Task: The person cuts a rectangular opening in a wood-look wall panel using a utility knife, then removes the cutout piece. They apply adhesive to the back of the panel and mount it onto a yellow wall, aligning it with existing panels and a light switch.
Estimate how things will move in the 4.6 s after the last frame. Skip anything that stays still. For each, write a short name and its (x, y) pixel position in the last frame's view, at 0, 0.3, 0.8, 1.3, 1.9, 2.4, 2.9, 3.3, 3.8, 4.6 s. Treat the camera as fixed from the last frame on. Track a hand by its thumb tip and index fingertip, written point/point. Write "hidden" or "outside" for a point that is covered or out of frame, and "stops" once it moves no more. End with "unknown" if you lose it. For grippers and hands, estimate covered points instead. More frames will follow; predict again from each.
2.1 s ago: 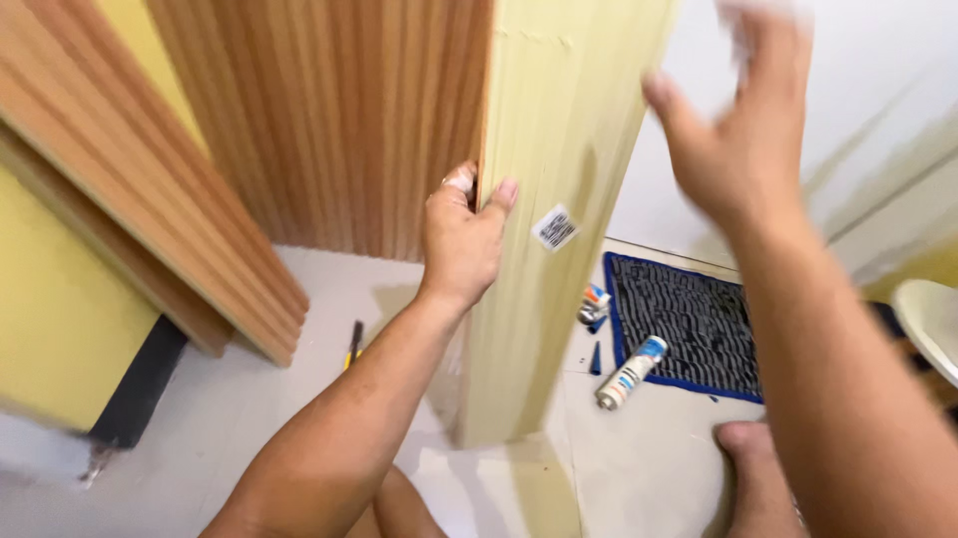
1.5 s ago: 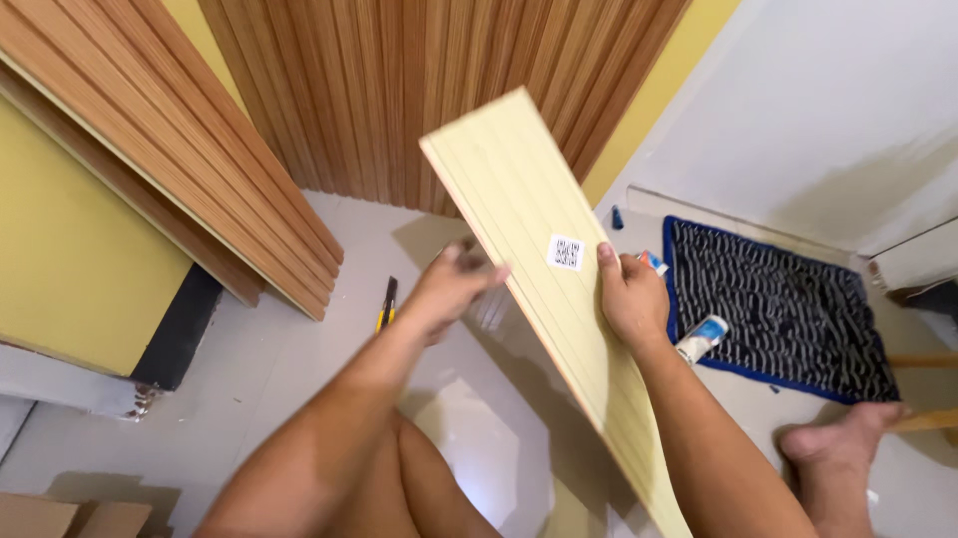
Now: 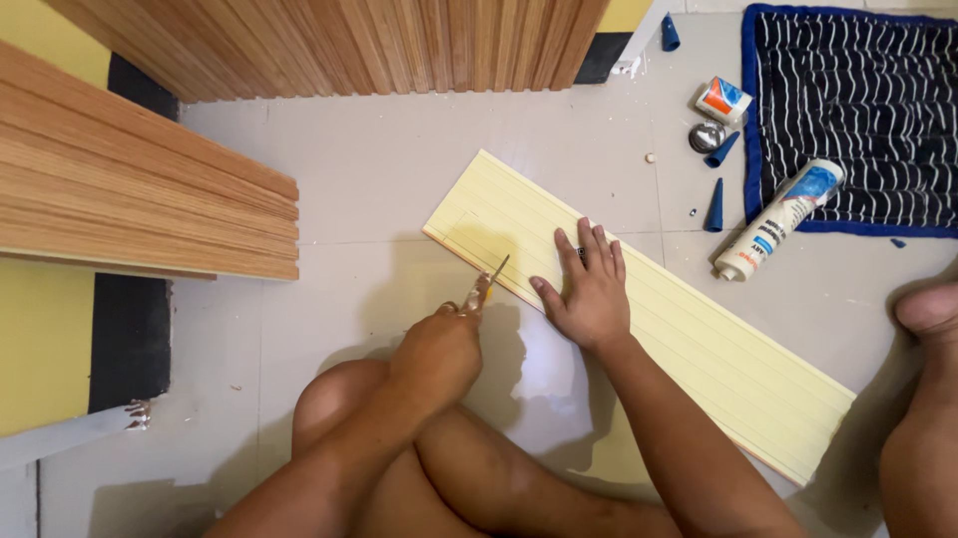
yellow utility knife: (476, 296) (490, 287) (492, 284) (494, 284) (493, 293) (486, 294) (479, 310) (475, 308) (474, 309) (493, 278)
left hand: (465, 326)/(476, 281) (473, 323)/(492, 272) (477, 318)/(491, 269) (477, 320)/(493, 268) (481, 326)/(493, 278) (477, 328)/(487, 283) (471, 340)/(481, 295) (467, 344)/(479, 296) (460, 339)/(474, 291) (476, 310)/(492, 260)

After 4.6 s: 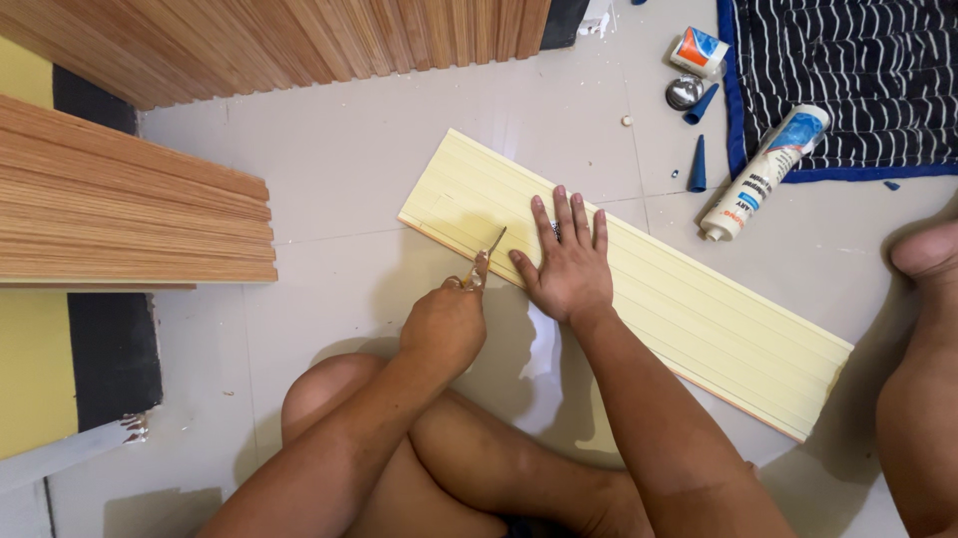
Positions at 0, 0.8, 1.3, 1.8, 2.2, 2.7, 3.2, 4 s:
yellow utility knife: (477, 272) (476, 269) (484, 266) (481, 297) (444, 280) (448, 296) (455, 302) (471, 299)
left hand: (464, 306)/(475, 253) (463, 306)/(471, 254) (481, 286)/(466, 218) (453, 334)/(440, 215) (406, 326)/(387, 174) (439, 355)/(431, 185) (438, 369)/(455, 196) (442, 364)/(478, 226)

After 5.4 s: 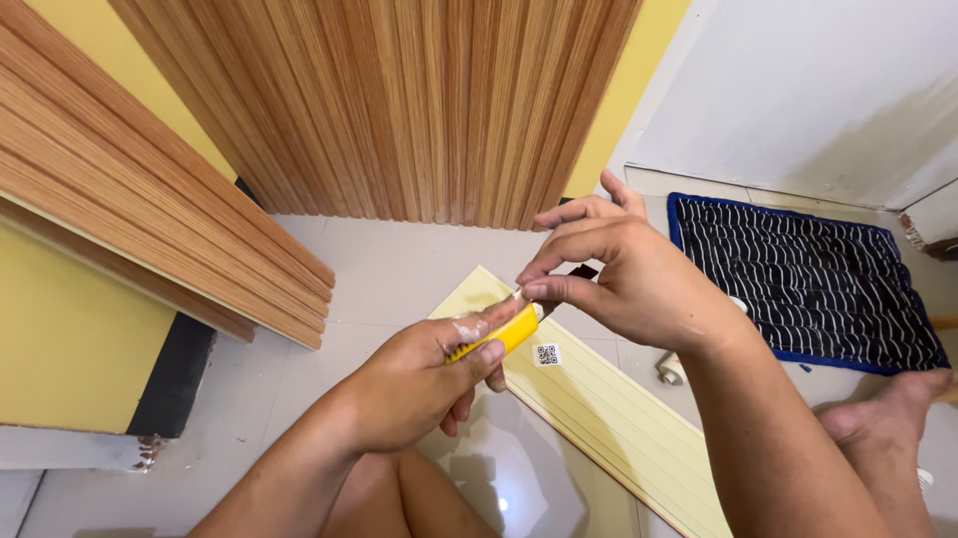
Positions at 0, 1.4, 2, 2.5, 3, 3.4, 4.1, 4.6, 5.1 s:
yellow utility knife: (509, 332) (514, 325) (499, 312) (491, 354) (492, 347) (499, 342) stops
left hand: (497, 349)/(523, 307) (508, 341)/(526, 290) (493, 329)/(492, 280) (485, 372)/(481, 354) (476, 372)/(482, 341) (481, 368)/(491, 343) (485, 373)/(491, 365) (482, 369)/(496, 339) (484, 369)/(497, 342)
right hand: (531, 299)/(530, 292) (524, 282)/(524, 281) (623, 252)/(611, 266) (556, 358)/(561, 333) (525, 366)/(562, 336) (526, 356)/(564, 329) stops

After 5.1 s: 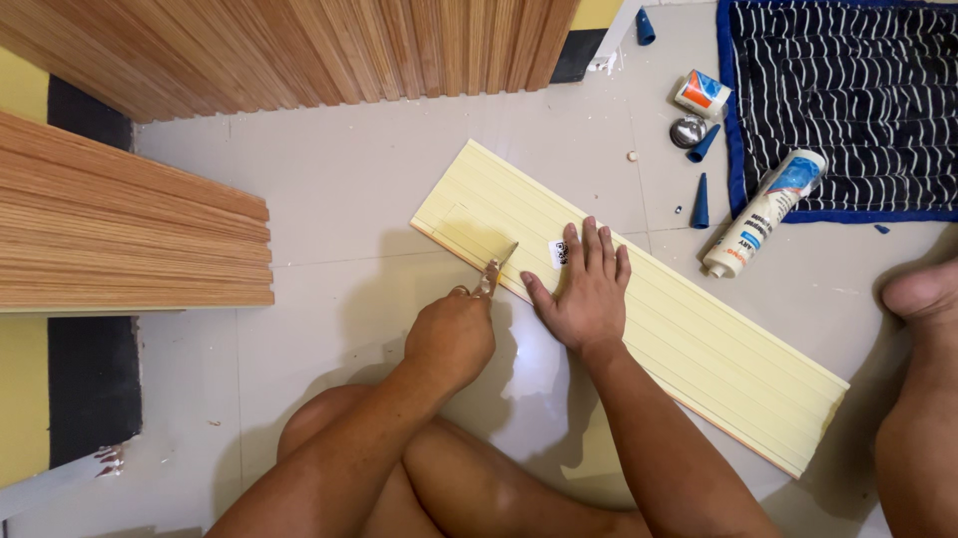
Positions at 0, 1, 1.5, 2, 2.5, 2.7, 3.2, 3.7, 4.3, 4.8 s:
yellow utility knife: (493, 275) (502, 269) (506, 267) (501, 267) (490, 281) (488, 284) (477, 301) (476, 306) (504, 268) (501, 268)
left hand: (473, 316)/(484, 267) (487, 301)/(495, 256) (490, 301)/(497, 257) (480, 304)/(492, 255) (475, 314)/(483, 270) (471, 322)/(481, 277) (466, 334)/(476, 285) (456, 340)/(467, 289) (482, 312)/(490, 258) (486, 310)/(492, 256)
right hand: (526, 275)/(575, 227) (532, 267)/(574, 216) (535, 259)/(580, 207) (534, 256)/(579, 204) (533, 255)/(576, 202) (534, 255)/(577, 202) (532, 258)/(574, 204) stops

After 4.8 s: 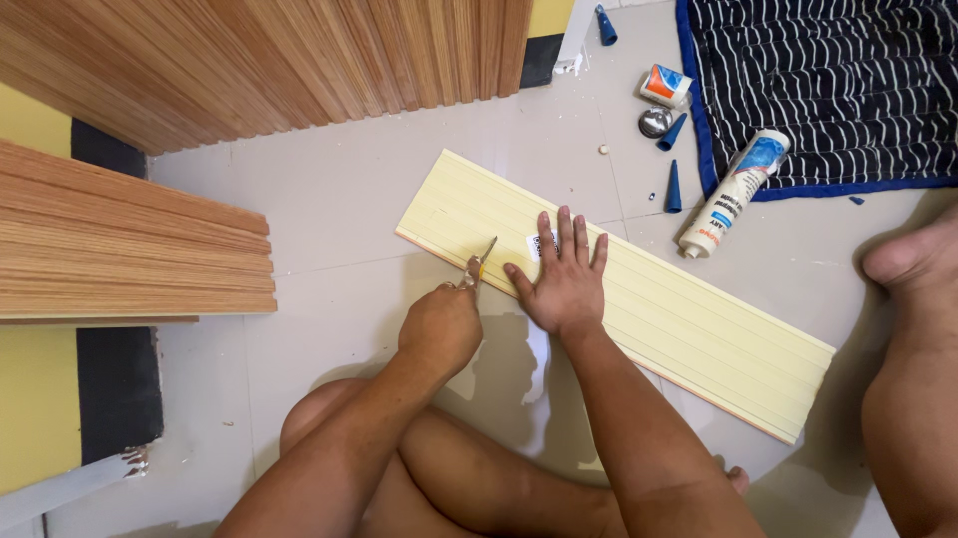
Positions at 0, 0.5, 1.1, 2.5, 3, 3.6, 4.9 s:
cream-backed fluted wall panel: (623, 300) (623, 300) (623, 300) (623, 300) (623, 300) (623, 300) (607, 197)
yellow utility knife: (474, 269) (476, 268) (476, 274) (467, 280) (461, 304) (458, 313) hidden
left hand: (460, 309)/(467, 259) (463, 307)/(471, 263) (466, 309)/(470, 266) (450, 314)/(454, 274) (454, 337)/(459, 292) (443, 351)/(452, 307) (306, 128)/(347, 85)
right hand: (508, 266)/(547, 213) (507, 268)/(546, 215) (507, 267)/(544, 216) (503, 267)/(539, 217) (507, 267)/(545, 215) (508, 266)/(545, 213) (514, 79)/(590, 30)

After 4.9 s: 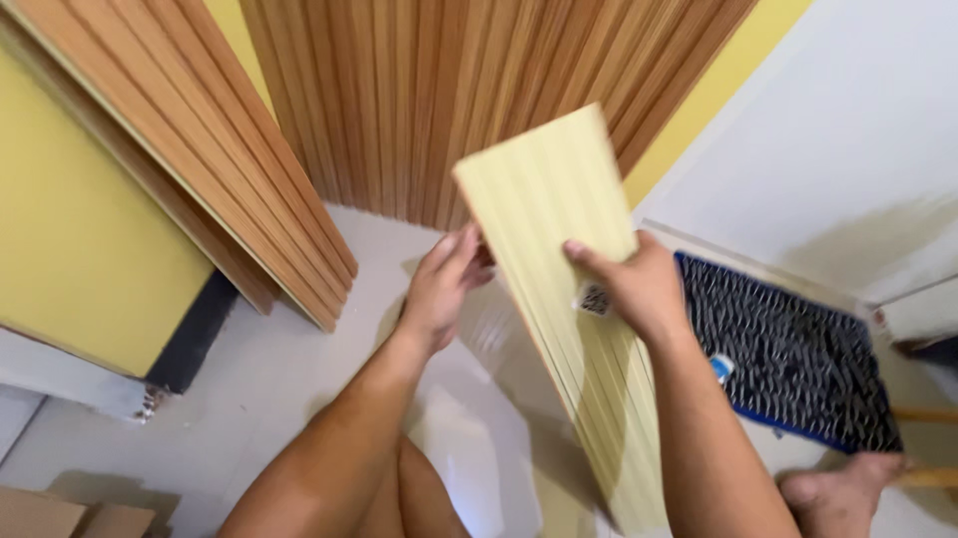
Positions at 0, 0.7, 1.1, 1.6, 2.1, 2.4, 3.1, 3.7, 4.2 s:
cream-backed fluted wall panel: (599, 329) (631, 310) (639, 321) (640, 315) (638, 318) (652, 328) (650, 330) stops
left hand: (466, 242)/(485, 233) (781, 205)/(762, 133) (819, 192)/(779, 176) (806, 207)/(765, 183) (792, 210)/(753, 187) (823, 128)/(801, 156) (820, 153)/(828, 153) (819, 118)/(799, 139) (803, 89)/(805, 109)
right hand: (571, 253)/(605, 249) (780, 236)/(806, 205) (796, 245)/(821, 205) (804, 235)/(826, 198) (800, 244)/(818, 201) outside (858, 192)/(862, 148) (880, 92)/(849, 125) (875, 78)/(845, 125)

